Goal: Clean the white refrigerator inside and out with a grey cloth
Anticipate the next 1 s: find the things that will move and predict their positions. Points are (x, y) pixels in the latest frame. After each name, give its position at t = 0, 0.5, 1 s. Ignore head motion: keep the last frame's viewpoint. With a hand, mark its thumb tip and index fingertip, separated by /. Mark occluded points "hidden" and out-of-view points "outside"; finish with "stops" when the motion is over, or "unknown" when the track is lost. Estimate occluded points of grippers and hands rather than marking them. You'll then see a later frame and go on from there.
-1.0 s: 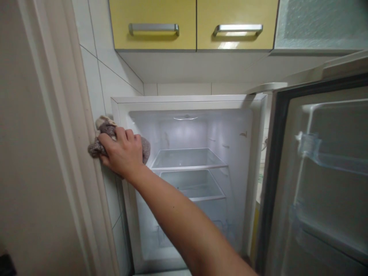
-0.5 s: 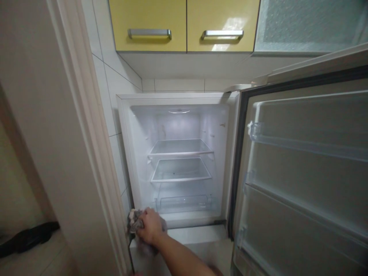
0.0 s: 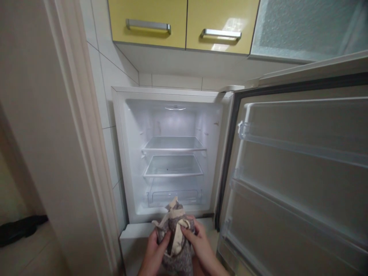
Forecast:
grey patterned cloth: (175, 239) (188, 256) (170, 261)
left hand: (172, 231)/(169, 229) (163, 229)/(173, 221) (164, 220)/(162, 211)
right hand: (182, 228)/(179, 220) (204, 223)/(204, 222) unknown

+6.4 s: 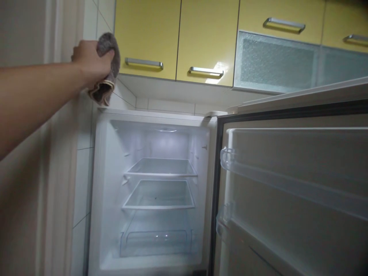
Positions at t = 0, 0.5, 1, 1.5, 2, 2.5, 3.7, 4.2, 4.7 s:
grey patterned cloth: (107, 69) (107, 94) (108, 113) (100, 187) (94, 259) (92, 263) stops

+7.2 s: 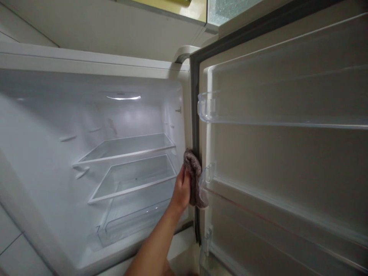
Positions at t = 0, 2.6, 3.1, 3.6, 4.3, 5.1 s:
grey patterned cloth: hidden (122, 190) (154, 168) (160, 178) (156, 180) (117, 173)

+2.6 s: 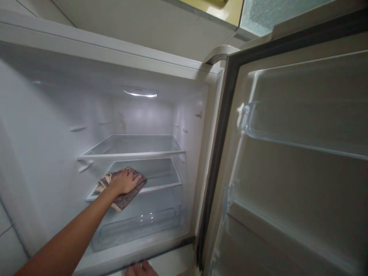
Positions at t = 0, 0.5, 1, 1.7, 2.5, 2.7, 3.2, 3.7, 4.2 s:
grey patterned cloth: (122, 190) (157, 170) (163, 183) (159, 185) (119, 171) (113, 184) (167, 170) (162, 157) (130, 161)
left hand: (140, 177)/(133, 173) (168, 166)/(164, 161) (175, 182)/(174, 175) outside/(117, 264) outside/(124, 260) outside/(122, 258) outside/(120, 260) (108, 274)/(121, 259) (112, 275)/(122, 259)

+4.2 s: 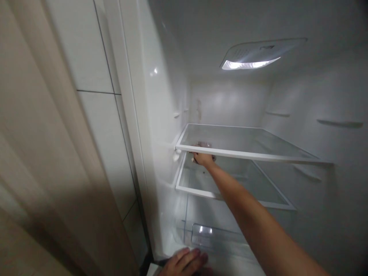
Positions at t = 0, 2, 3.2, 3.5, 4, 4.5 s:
grey patterned cloth: (202, 153) hidden (207, 159) (252, 169) (210, 188) (229, 166)
left hand: outside/(212, 270) outside/(211, 271) outside/(209, 270) outside/(211, 269) outside/(211, 271) (196, 275)/(210, 270)

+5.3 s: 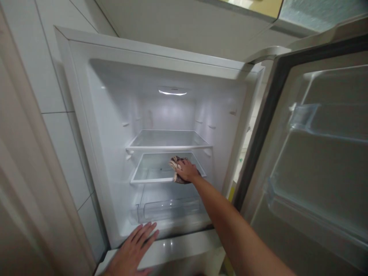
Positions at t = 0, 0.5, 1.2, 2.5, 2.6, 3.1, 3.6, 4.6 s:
grey patterned cloth: (184, 170) (172, 160) (177, 172) (165, 179) (169, 177) (184, 163) (155, 163) (176, 158)
left hand: (148, 269)/(159, 234) (150, 246)/(159, 233) (148, 269)/(159, 234) (145, 268)/(158, 233) (145, 269)/(158, 233) (147, 244)/(159, 232) (149, 247)/(159, 233) (150, 244)/(158, 234)
right hand: (176, 169)/(176, 164) (163, 158)/(166, 154) (169, 171)/(171, 167) (155, 182)/(158, 172) (160, 177)/(163, 169) (176, 162)/(179, 157) (145, 165)/(149, 157) (166, 157)/(168, 153)

